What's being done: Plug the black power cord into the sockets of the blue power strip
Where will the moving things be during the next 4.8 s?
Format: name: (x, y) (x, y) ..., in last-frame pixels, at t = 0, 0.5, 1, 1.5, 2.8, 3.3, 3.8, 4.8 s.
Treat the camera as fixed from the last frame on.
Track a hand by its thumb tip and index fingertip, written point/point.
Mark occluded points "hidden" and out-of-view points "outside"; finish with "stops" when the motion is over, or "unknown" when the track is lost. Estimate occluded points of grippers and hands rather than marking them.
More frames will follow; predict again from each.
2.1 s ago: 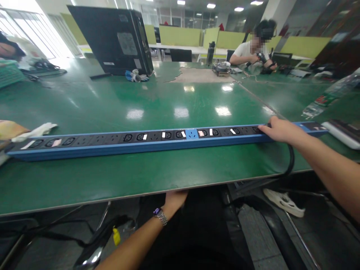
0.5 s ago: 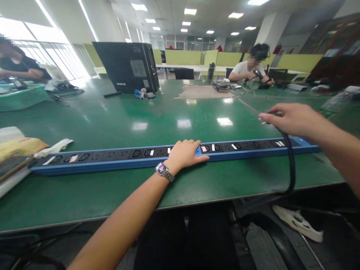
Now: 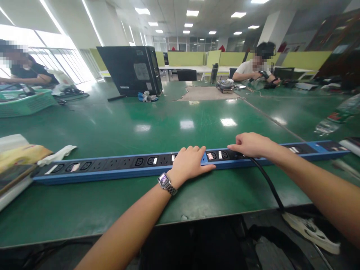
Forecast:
black power cord plug: (238, 152) (234, 153) (238, 154) (241, 156) (188, 140) (198, 156) (201, 158) (161, 163)
left hand: (215, 167)/(206, 150) (213, 166)/(205, 148) (213, 166)/(207, 145) (241, 156)/(245, 148) (192, 141)/(191, 132) (203, 155)/(204, 146) (203, 159)/(208, 149) (166, 162)/(168, 151)
right hand: (226, 146)/(237, 149) (228, 146)/(235, 151) (252, 143)/(252, 142) (245, 149)/(241, 147) stops

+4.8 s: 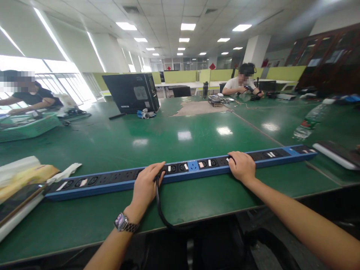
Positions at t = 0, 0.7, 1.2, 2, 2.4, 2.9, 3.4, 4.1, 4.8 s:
black power cord plug: (159, 174) (191, 159) (192, 163) (195, 165) (193, 165) (205, 143) (225, 158) (225, 158) (253, 153)
left hand: (163, 172)/(165, 163) (195, 161)/(194, 155) (194, 163)/(195, 157) (200, 168)/(192, 159) (199, 172)/(190, 161) stops
right hand: (230, 159)/(227, 156) (230, 158)/(227, 156) (230, 158)/(227, 156) (230, 159)/(227, 156) (208, 153)/(212, 151) (205, 144)/(202, 141) (224, 155)/(221, 157) (219, 154)/(220, 156) (249, 149)/(252, 152)

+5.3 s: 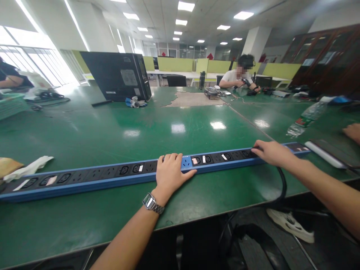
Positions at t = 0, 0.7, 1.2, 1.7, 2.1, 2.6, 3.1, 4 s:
black power cord plug: (257, 150) (266, 137) (230, 154) (221, 154) (219, 143) (188, 159) (187, 160) (143, 166)
left hand: (194, 169)/(183, 156) (195, 170)/(184, 156) (195, 170)/(184, 156) (195, 170)/(184, 156) (195, 170)/(184, 156) (194, 169)/(182, 151) (187, 166)/(187, 152) (150, 167)/(149, 159)
right hand: (253, 149)/(256, 150) (264, 134)/(267, 135) (227, 150)/(231, 154) (215, 152)/(220, 153) (215, 140)/(220, 143) (186, 154)/(189, 157) (189, 152)/(193, 159) (204, 150)/(208, 156)

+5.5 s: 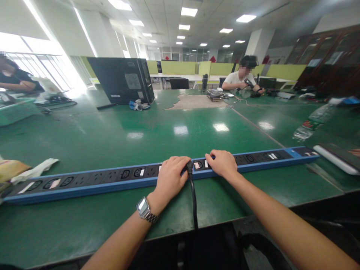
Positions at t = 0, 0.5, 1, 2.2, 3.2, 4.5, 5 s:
black power cord plug: (189, 166) (189, 164) (216, 155) (234, 146) hidden (225, 158) (214, 152)
left hand: (187, 170)/(191, 161) (187, 174)/(186, 159) (195, 176)/(186, 159) (195, 176)/(192, 159) unknown
right hand: (207, 154)/(210, 160) (186, 163)/(191, 159) (214, 154)/(212, 153) (230, 146)/(230, 142) unknown

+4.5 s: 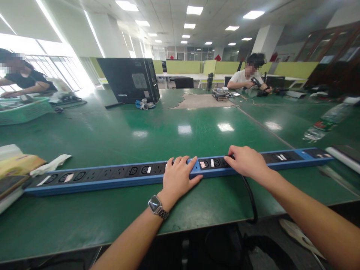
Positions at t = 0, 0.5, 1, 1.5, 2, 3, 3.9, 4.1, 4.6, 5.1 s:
black power cord plug: (231, 158) (221, 152) (196, 163) (195, 165) (150, 149) (157, 171) (193, 163) (194, 165) (194, 163) (235, 149)
left hand: (201, 175)/(197, 158) (200, 176)/(194, 155) (199, 175)/(191, 155) (194, 170)/(196, 157) (159, 150)/(156, 141) (158, 176)/(161, 161) (193, 166)/(195, 157) (194, 168)/(196, 160) (191, 172)/(189, 159) (198, 177)/(189, 158)
right hand: (226, 157)/(230, 159) (218, 149)/(221, 151) (193, 157)/(195, 160) (201, 154)/(200, 160) (211, 155)/(215, 161) (211, 154)/(215, 161) (212, 155)/(214, 160) (212, 154)/(214, 160) (192, 166)/(194, 158) (233, 147)/(231, 143)

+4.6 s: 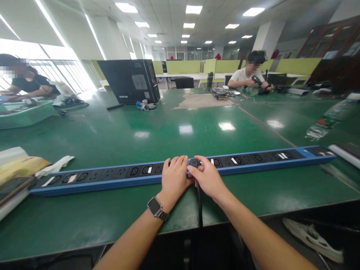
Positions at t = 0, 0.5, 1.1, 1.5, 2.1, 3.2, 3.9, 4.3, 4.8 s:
black power cord plug: (194, 164) (234, 149) (231, 159) (230, 160) (269, 146) (245, 148) (231, 158) (230, 160) (197, 161)
left hand: (191, 173)/(189, 159) (198, 178)/(189, 159) stops
right hand: (191, 167)/(194, 159) (232, 147)/(231, 143) (226, 157)/(225, 156) (225, 161)/(225, 158) (266, 144)/(267, 144) (243, 145)/(247, 147) (227, 156)/(230, 157) (226, 160)/(230, 160) (196, 157)/(198, 158)

